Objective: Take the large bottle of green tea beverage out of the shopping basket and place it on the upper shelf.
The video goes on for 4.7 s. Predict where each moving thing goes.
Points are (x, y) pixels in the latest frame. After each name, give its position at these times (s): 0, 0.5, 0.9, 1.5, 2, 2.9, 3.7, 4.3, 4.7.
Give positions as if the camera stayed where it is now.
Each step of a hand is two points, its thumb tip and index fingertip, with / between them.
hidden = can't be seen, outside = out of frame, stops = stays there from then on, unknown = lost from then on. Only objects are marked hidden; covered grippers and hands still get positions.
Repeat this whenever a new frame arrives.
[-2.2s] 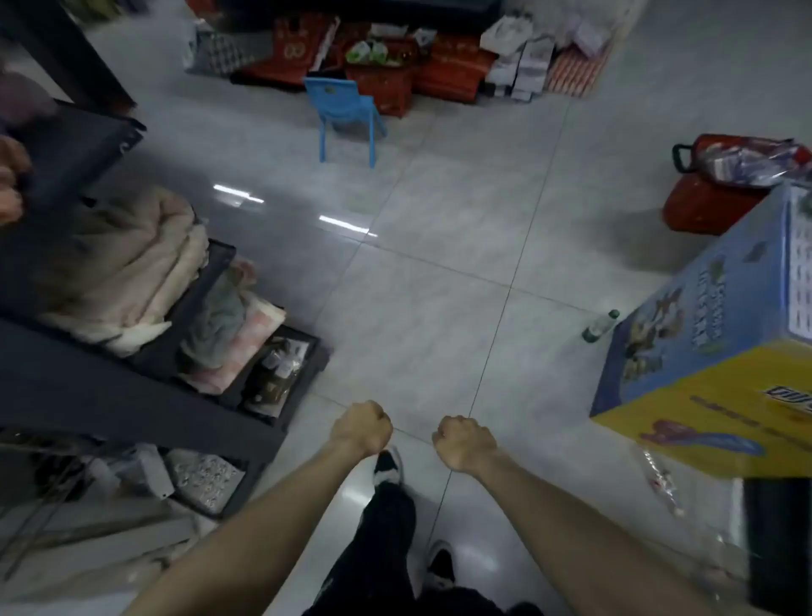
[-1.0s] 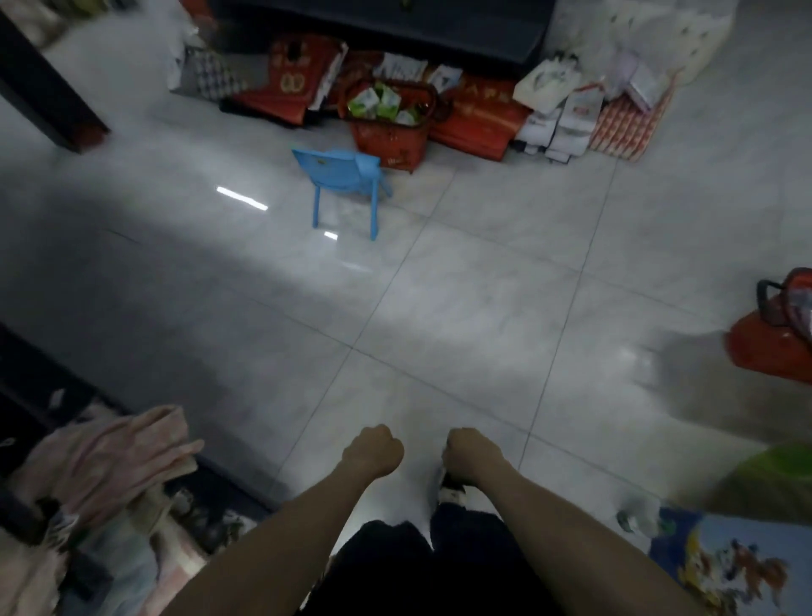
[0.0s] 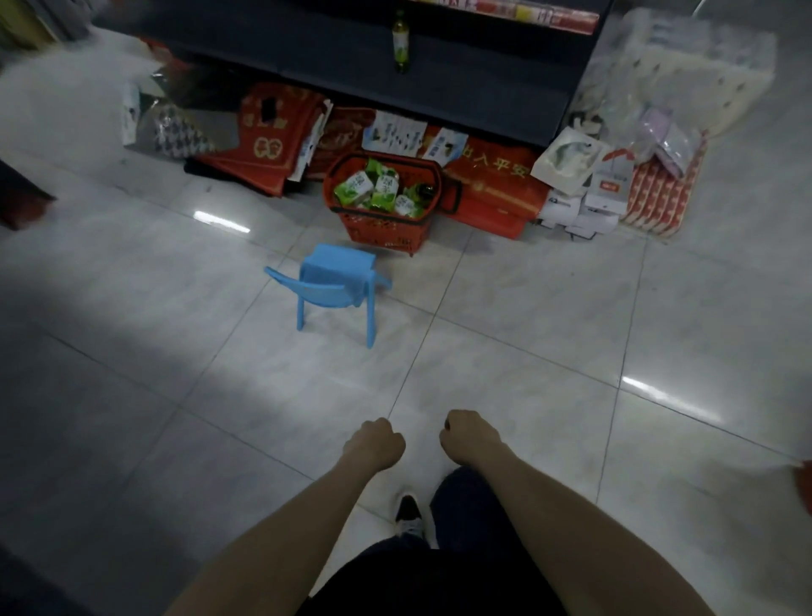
left hand: (393, 437)/(385, 441) (408, 286)/(402, 295) (401, 223)/(399, 229) (381, 160)/(376, 169) (380, 101)/(380, 116) (346, 95)/(347, 106) (376, 150)/(378, 152) (368, 147)/(373, 149) (358, 160)/(362, 160)
right hand: (446, 428)/(450, 429) (459, 288)/(460, 297) (444, 225)/(445, 233) (412, 157)/(416, 167) (404, 114)/(407, 124) (369, 111)/(372, 119) (386, 159)/(387, 155) (376, 158)/(377, 153) (363, 169)/(365, 175)

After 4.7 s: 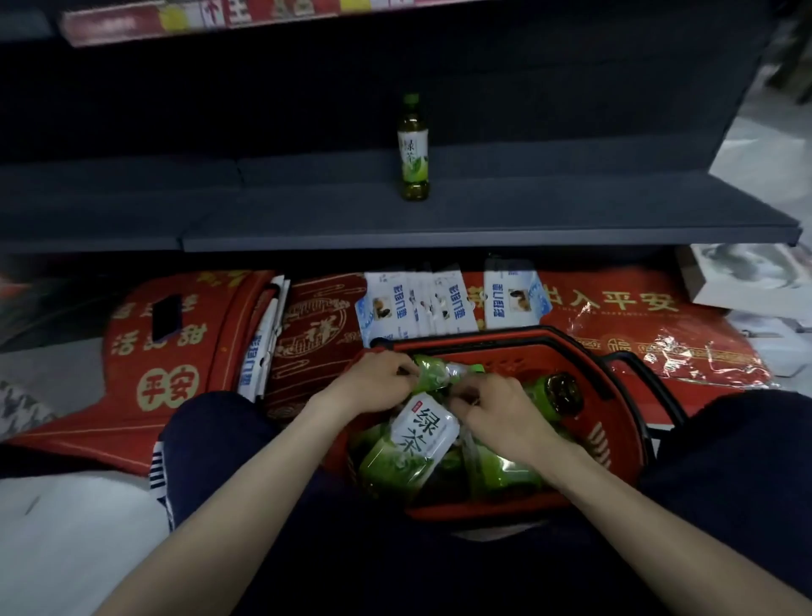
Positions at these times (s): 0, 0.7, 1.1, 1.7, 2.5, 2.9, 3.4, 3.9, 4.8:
large green tea bottle: (411, 445) (411, 443) (417, 387) (433, 193) outside outside outside outside outside
left hand: (418, 377)/(421, 370) (420, 424)/(412, 426) (419, 365)/(419, 372) (414, 175)/(431, 161) outside outside outside outside outside
right hand: (453, 401)/(453, 413) (424, 442)/(431, 438) (425, 381)/(430, 391) (441, 207)/(477, 132) outside outside outside outside outside

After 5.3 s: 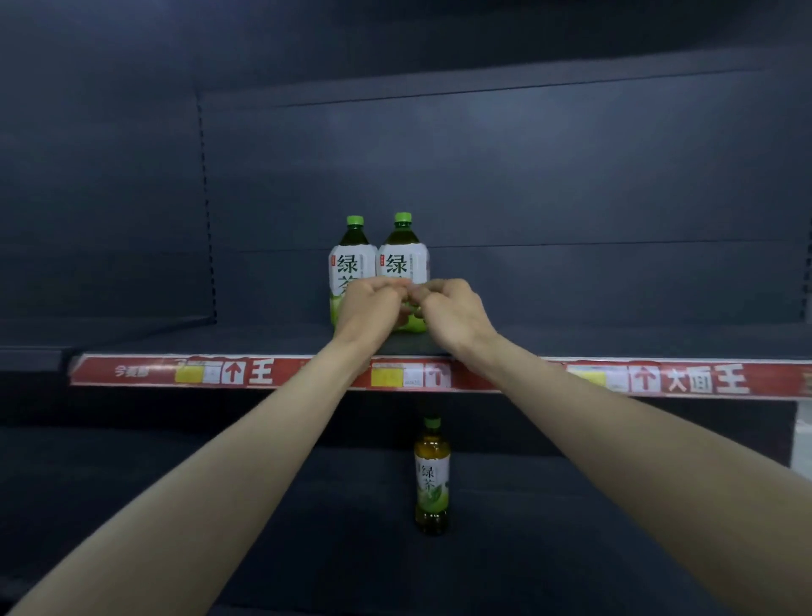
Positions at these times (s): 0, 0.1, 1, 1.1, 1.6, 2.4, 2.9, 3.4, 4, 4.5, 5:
large green tea bottle: hidden hidden outside outside outside outside outside (540, 335) (487, 271) (487, 271) (478, 271)
left hand: (402, 298)/(415, 288) (399, 303)/(414, 291) outside outside outside outside outside (495, 379)/(490, 305) (469, 292)/(465, 255) (464, 322)/(448, 305) (472, 329)/(469, 319)
right hand: (415, 284)/(407, 297) (427, 289)/(415, 293) outside outside outside outside outside (527, 379)/(523, 314) (485, 297)/(486, 272) (498, 309)/(518, 291) (469, 314)/(469, 300)

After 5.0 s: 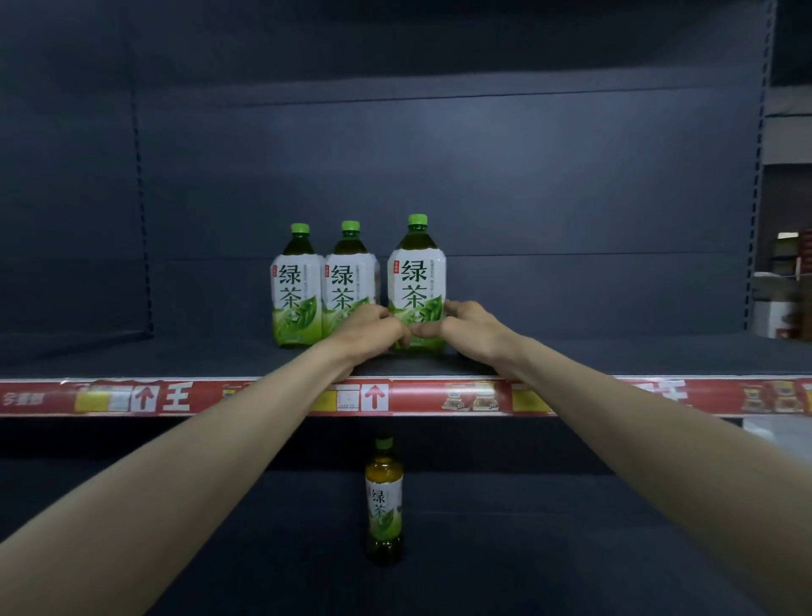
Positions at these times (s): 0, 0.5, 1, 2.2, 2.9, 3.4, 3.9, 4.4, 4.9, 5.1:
large green tea bottle: (416, 285) (403, 284) (403, 284) hidden hidden hidden hidden hidden (400, 278) (400, 278)
left hand: (414, 345)/(413, 334) (398, 341)/(399, 345) (400, 351)/(404, 345) outside outside outside outside outside outside outside
right hand: (411, 329)/(415, 313) (394, 320)/(401, 309) (394, 315)/(402, 312) outside outside outside outside outside outside outside

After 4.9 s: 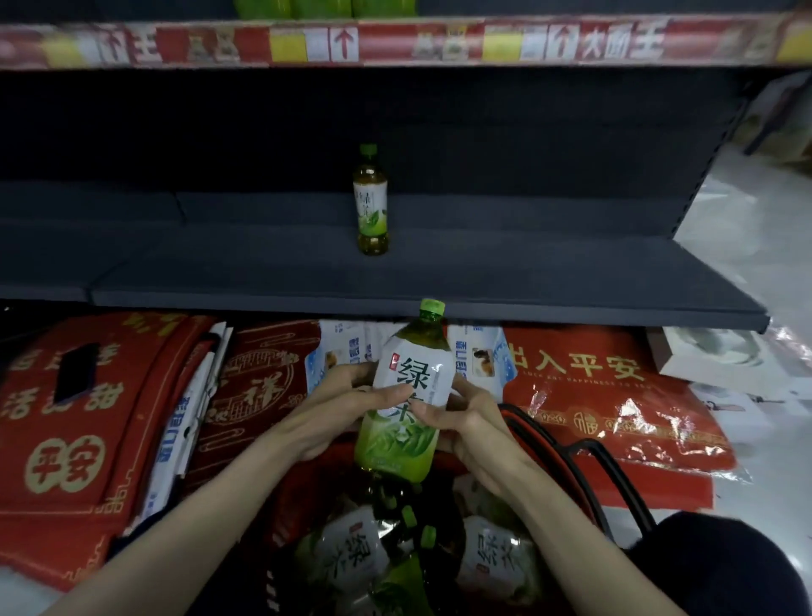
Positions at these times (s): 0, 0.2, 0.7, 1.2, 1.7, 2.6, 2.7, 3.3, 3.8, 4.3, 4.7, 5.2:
large green tea bottle: (407, 394) (416, 274) outside outside outside outside outside outside stops
left hand: (409, 394)/(411, 378) (414, 276)/(419, 260) outside outside outside outside outside outside outside (386, 391)/(392, 378) (349, 467)/(358, 458) (363, 543)/(370, 490)
right hand: (410, 414)/(414, 380) (419, 297)/(431, 262) outside outside outside outside outside outside (489, 1)/outside (422, 399)/(422, 381) (396, 484)/(397, 466) (409, 519)/(414, 509)

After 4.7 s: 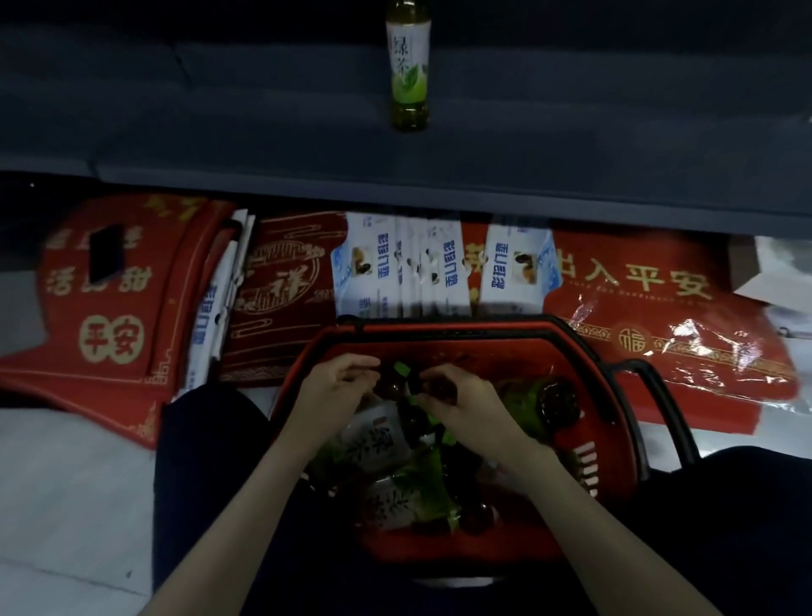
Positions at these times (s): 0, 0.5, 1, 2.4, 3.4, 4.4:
large green tea bottle: (368, 442) (360, 444) (360, 440) (520, 150) hidden outside
left hand: (373, 375)/(383, 367) (385, 443)/(394, 395) (379, 444)/(385, 393) (476, 201)/(487, 171) outside outside
right hand: (420, 395)/(422, 377) (432, 425)/(437, 416) (435, 404)/(425, 388) (491, 214)/(500, 167) outside outside

